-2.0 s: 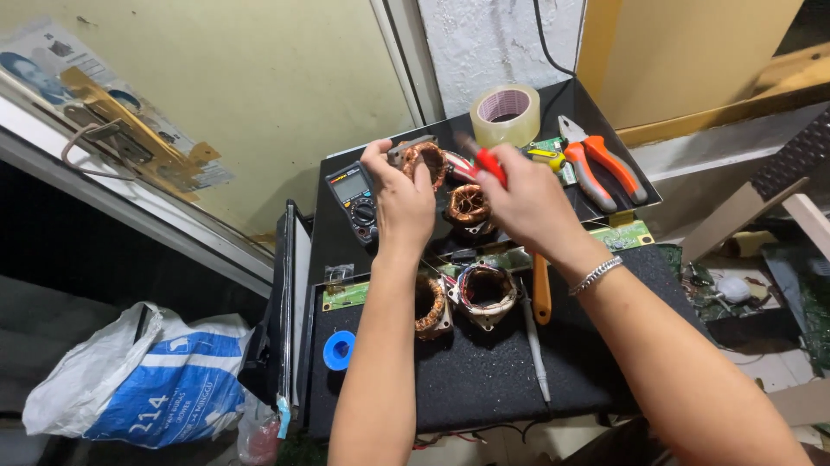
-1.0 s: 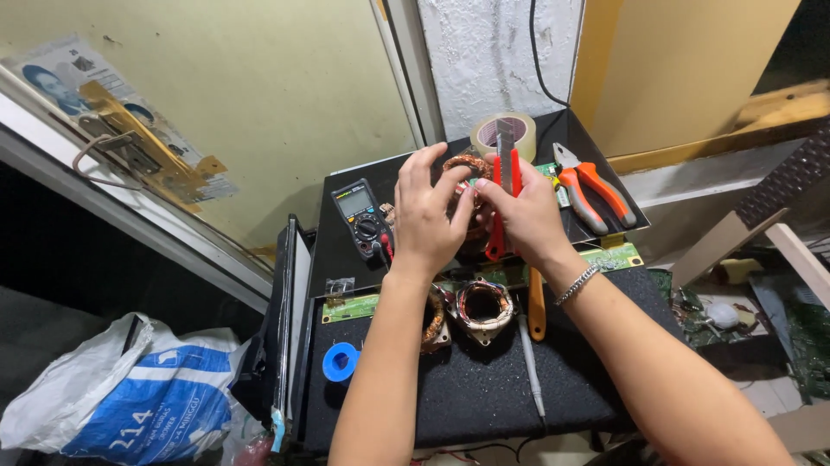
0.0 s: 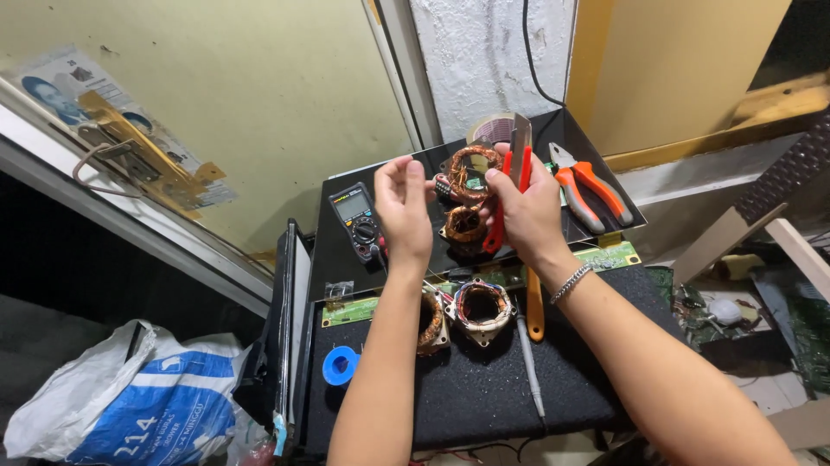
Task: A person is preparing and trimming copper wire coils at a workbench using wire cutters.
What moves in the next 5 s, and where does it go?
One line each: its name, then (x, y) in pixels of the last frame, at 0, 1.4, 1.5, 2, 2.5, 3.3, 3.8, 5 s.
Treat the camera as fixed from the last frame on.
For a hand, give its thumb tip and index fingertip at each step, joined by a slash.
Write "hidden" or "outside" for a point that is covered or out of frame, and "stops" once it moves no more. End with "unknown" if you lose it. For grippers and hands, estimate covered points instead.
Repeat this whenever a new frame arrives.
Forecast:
copper wire stator coil: (473, 173) (446, 190) (448, 186) (451, 187) (443, 186) (452, 184) (453, 201) (449, 206)
red utility knife: (511, 181) (494, 198) (497, 194) (496, 199) (511, 182) (495, 196) (501, 202) (497, 192)
left hand: (421, 164)/(416, 163) (450, 186)/(441, 169) (452, 187)/(442, 167) (458, 186)/(436, 168) (443, 176)/(421, 167) (453, 179)/(420, 163) (448, 175)/(414, 157) (444, 205)/(437, 181)
right hand: (489, 171)/(495, 149) (460, 187)/(474, 165) (467, 183)/(478, 168) (468, 178)/(474, 180) (475, 176)/(487, 166) (458, 195)/(467, 194) (481, 187)/(482, 196) (476, 183)/(472, 179)

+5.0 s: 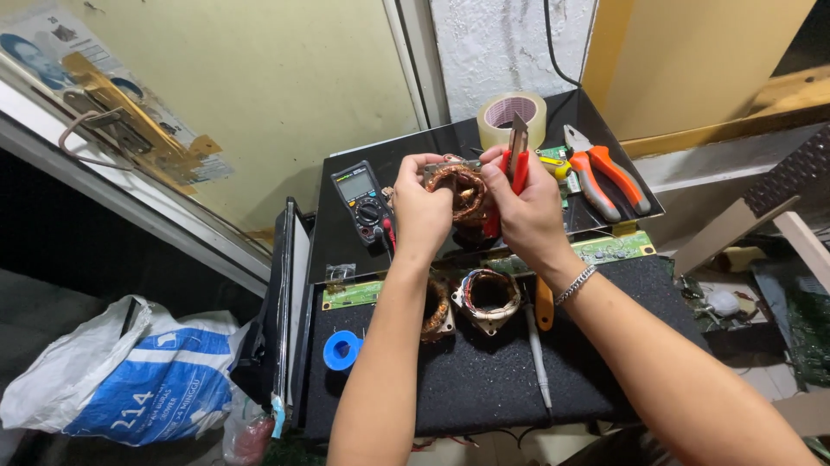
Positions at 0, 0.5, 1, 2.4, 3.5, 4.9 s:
copper wire stator coil: (458, 189) (468, 181) (462, 183) (467, 191) (466, 198) (488, 194)
red utility knife: (511, 175) (536, 166) (531, 170) (521, 174) (540, 159) (558, 154)
left hand: (452, 187)/(446, 162) (430, 149)/(461, 156) (439, 155)/(459, 160) (462, 167)/(445, 163) (457, 167)/(455, 174) (469, 167)/(465, 172)
right hand: (489, 164)/(484, 160) (507, 145)/(501, 145) (503, 148)/(494, 148) (493, 163)/(496, 168) (500, 153)/(509, 143) (551, 117)/(536, 134)

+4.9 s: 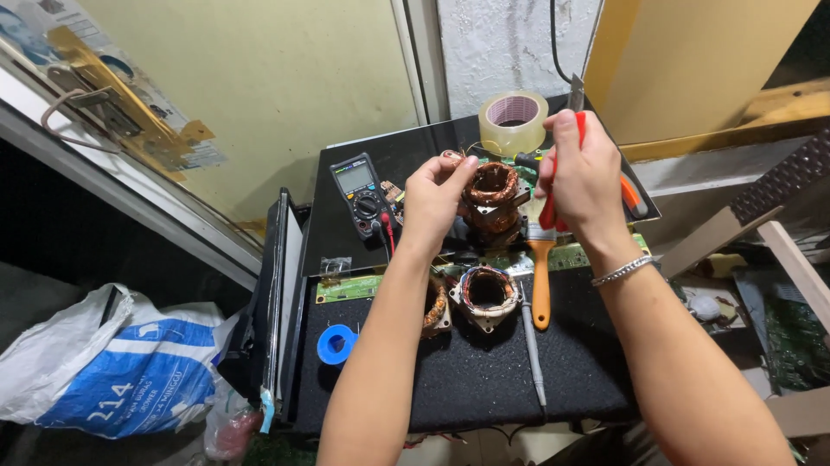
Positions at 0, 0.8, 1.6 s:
red utility knife: (565, 153) (535, 225) (533, 208)
right hand: (561, 115)/(545, 132) (511, 193)/(510, 169) (497, 177)/(488, 167)

